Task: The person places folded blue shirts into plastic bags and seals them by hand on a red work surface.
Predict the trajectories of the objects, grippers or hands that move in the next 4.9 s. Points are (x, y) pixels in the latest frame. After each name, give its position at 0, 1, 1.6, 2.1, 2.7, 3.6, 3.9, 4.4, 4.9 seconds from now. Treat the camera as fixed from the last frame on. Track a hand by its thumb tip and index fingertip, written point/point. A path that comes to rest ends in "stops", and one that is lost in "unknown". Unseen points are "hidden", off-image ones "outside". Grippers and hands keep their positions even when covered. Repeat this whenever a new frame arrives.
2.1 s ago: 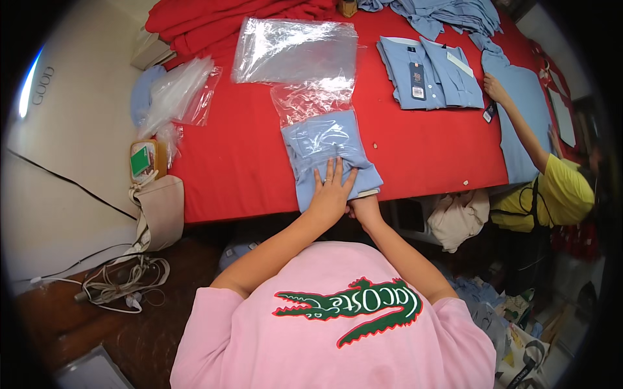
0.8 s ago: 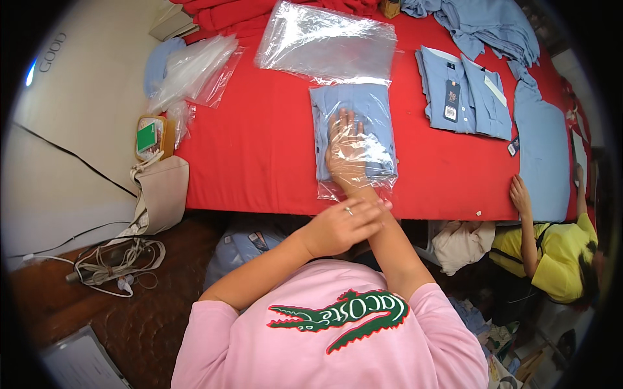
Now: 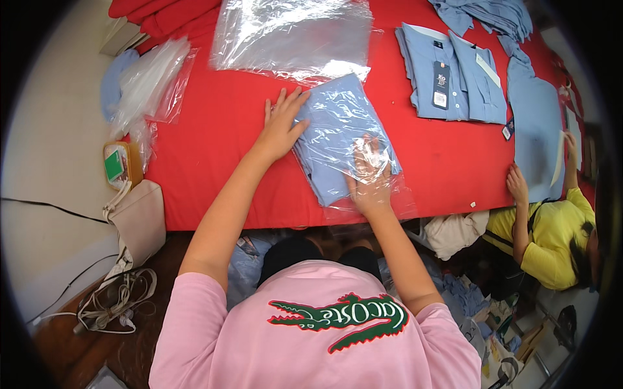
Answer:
folded blue shirt: (344, 139) (335, 143) (336, 154) (342, 158) (339, 159) (342, 154) stops
clear plastic bag: (349, 147) (337, 148) (338, 159) (344, 163) (341, 164) (342, 161) (346, 162) (342, 153) (344, 152)
left hand: (312, 121)/(306, 92) (336, 110)/(343, 96) (363, 146)/(362, 114) (320, 102)/(318, 101) (358, 146)/(369, 123) (304, 227)/(321, 208) (314, 221)/(322, 208) (315, 167)/(317, 182) (347, 168)/(352, 143)
right hand: (346, 173)/(357, 144) (298, 160)/(292, 126) (329, 209)/(352, 176) (318, 188)/(321, 151) (352, 226)/(374, 199) (382, 216)/(360, 209) (382, 221)/(371, 209) (372, 173)/(372, 178) (358, 166)/(358, 136)

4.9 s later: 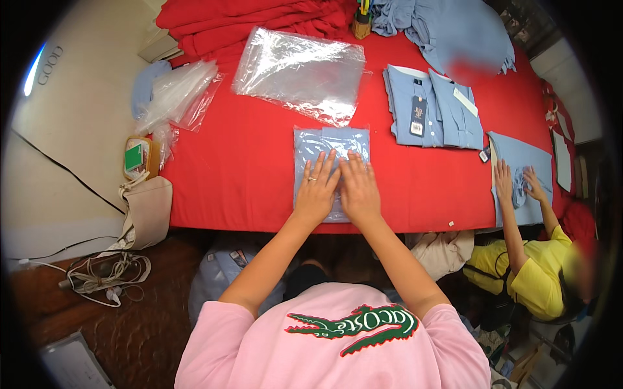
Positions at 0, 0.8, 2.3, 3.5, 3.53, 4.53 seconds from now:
folded blue shirt: (332, 173) (338, 168) (194, 138) (153, 86) stops
clear plastic bag: (332, 173) (338, 168) (194, 138) (153, 86) stops
left hand: (333, 187)/(339, 165) (341, 175)/(340, 149) (168, 152)/(179, 144) (194, 106)/(193, 107) (193, 109)/(192, 109) (256, 96)/(256, 87)
right hand: (342, 185)/(343, 158) (340, 175)/(348, 148) (276, 117)/(273, 123) (234, 128)/(236, 113) (232, 127)/(233, 111) (310, 71)/(312, 73)

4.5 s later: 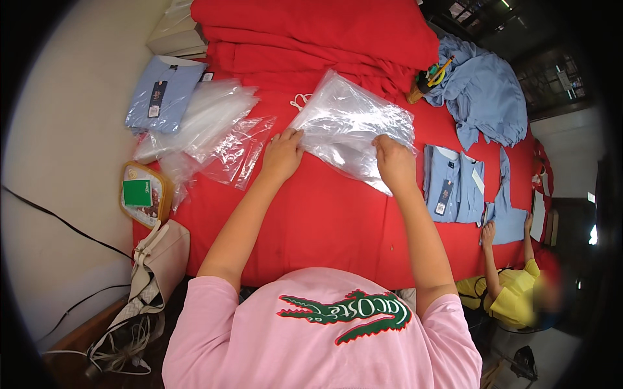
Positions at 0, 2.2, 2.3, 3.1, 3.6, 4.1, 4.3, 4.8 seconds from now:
stack of clear plastic bags: (352, 131) (264, 185) (243, 190) (217, 179) (236, 197) stops
clear plastic bag: hidden (335, 249) (323, 237) (403, 265) (416, 272) (426, 288) (441, 283) (421, 313)
folded blue shirt: (442, 184) (442, 184) (442, 184) (442, 184) (442, 184) (426, 180) (392, 213) (375, 254)
left hand: (299, 144)/(299, 132) (232, 186)/(232, 180) (207, 194)/(207, 192) (191, 190)/(180, 184) (405, 203)/(395, 197) (412, 189)/(399, 186) (372, 226)/(362, 223) (400, 286)/(393, 263)
right hand: (376, 145)/(374, 146) (320, 271)/(316, 262) (313, 263)/(300, 255) (434, 271)/(426, 269) (422, 302)/(423, 295) (439, 308)/(436, 306) (452, 303)/(448, 301) (447, 306)/(432, 298)

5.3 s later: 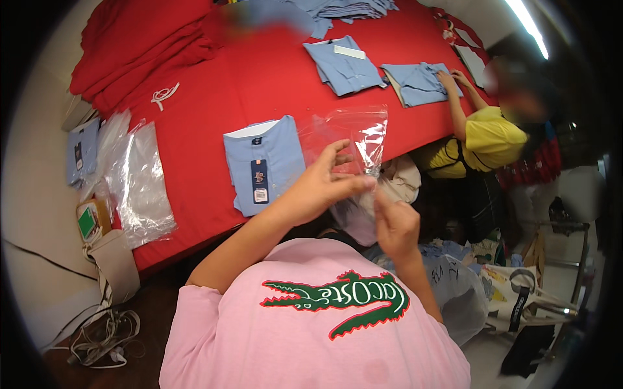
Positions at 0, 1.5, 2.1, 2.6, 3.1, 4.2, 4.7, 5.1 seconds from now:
clear plastic bag: (349, 160) (334, 216) (301, 220) (285, 217) (288, 214) (286, 213) (284, 207) (280, 197)
folded blue shirt: (265, 163) (265, 163) (265, 163) (265, 163) (271, 176) stops
left hand: (360, 173)/(346, 147) (327, 243)/(333, 232) (281, 230)/(278, 230) (246, 216)/(243, 215) (249, 213)/(246, 215) (242, 200)/(239, 198) (244, 185)/(240, 185) (245, 180)/(240, 179)
right hand: (371, 207)/(370, 187) (352, 234)/(344, 236) (318, 191)/(317, 192) (303, 173)/(303, 172) (308, 179)/(309, 177) (312, 179)/(314, 179) (308, 164)/(310, 165) (308, 159)/(309, 156)

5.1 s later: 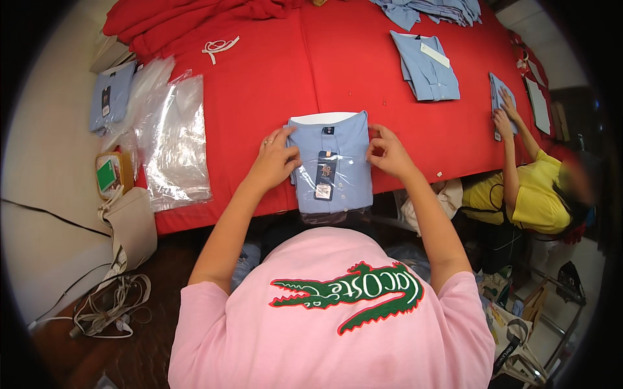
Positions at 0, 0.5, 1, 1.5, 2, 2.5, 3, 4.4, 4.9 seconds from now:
clear plastic bag: (333, 190) (332, 178) (329, 167) (317, 95) (313, 98) (311, 95) (312, 98) (305, 114) (313, 114)
folded blue shirt: (330, 162) (331, 158) (329, 154) (331, 62) (316, 121) (315, 113) (317, 110) (302, 95) (308, 98)
left hand: (299, 163)/(293, 160) (294, 150)/(288, 147) (292, 125)/(286, 127) (277, 84)/(266, 88) (296, 186)/(292, 176) (324, 156)/(327, 128) (328, 157)/(337, 124) (298, 87)/(296, 69) (316, 103)/(317, 78)
right hand: (370, 156)/(373, 153) (372, 142)/(373, 138) (359, 117)/(363, 117) (398, 79)/(405, 76) (362, 171)/(361, 159) (364, 174)/(363, 158) (327, 182)/(326, 166) (282, 143)/(280, 115) (311, 177)/(302, 158)

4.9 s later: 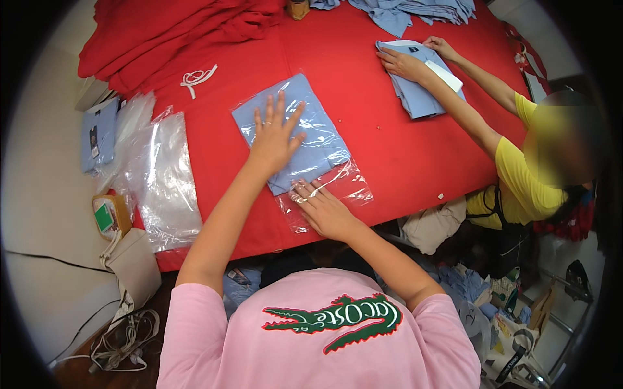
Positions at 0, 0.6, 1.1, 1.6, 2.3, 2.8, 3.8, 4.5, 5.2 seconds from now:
clear plastic bag: (300, 148) (298, 152) (292, 151) (290, 139) (286, 139) (286, 134) (275, 132) (92, 132) (101, 141)
folded blue shirt: (291, 133) (290, 136) (290, 140) (290, 139) (286, 139) (286, 134) (275, 132) (92, 132) (101, 141)
left hand: (301, 134)/(300, 106) (330, 190)/(333, 160) (310, 227)/(310, 193) (254, 166)/(258, 166) (294, 141)/(288, 115) (293, 140)/(287, 114) (260, 178)/(208, 133) (78, 153)/(80, 154) (184, 250)/(167, 250)
right hand: (304, 215)/(292, 196) (378, 195)/(365, 180) (345, 207)/(338, 199) (333, 151)/(328, 155) (298, 155)/(299, 127) (294, 156)/(297, 126) (329, 133)/(304, 123) (230, 135)/(230, 133) (212, 221)/(195, 218)

